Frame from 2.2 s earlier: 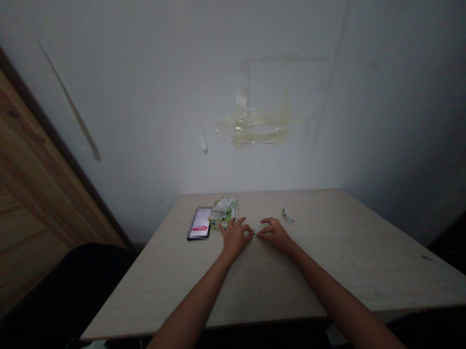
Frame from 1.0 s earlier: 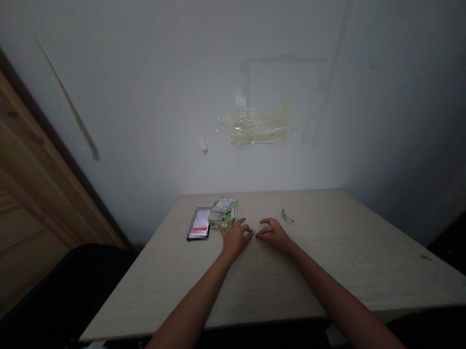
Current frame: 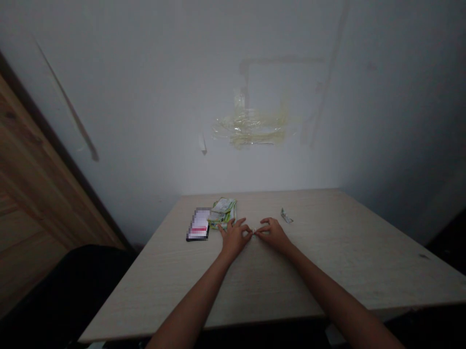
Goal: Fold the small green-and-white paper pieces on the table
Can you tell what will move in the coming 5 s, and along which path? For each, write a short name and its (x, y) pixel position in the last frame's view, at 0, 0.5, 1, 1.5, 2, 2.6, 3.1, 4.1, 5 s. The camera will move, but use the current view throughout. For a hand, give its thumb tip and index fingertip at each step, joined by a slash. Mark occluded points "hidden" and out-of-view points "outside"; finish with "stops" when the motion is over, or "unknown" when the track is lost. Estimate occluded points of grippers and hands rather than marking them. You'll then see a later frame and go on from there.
left hand: (252, 235)/(251, 233) (252, 234)/(251, 231) (252, 234)/(252, 232) (252, 232)/(252, 231) (252, 230)/(252, 230) (252, 230)/(252, 230) (251, 229)/(252, 228) (247, 225)/(248, 225) (244, 224)/(245, 223)
right hand: (257, 232)/(257, 232) (257, 235)/(257, 229) (258, 236)/(256, 228) (259, 229)/(258, 228) (258, 229)/(258, 229) (258, 229)/(258, 229) (259, 228)/(258, 228) (263, 222)/(262, 223) (266, 219)/(267, 222)

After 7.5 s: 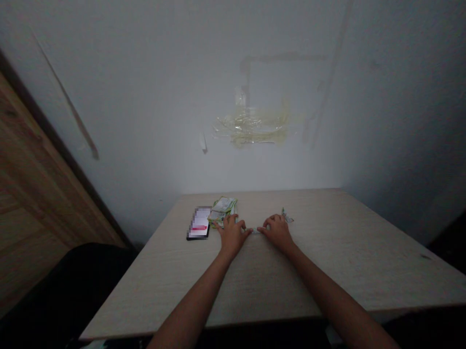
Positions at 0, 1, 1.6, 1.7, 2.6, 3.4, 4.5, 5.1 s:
left hand: (251, 231)/(245, 229) (250, 231)/(247, 227) (252, 235)/(251, 233) stops

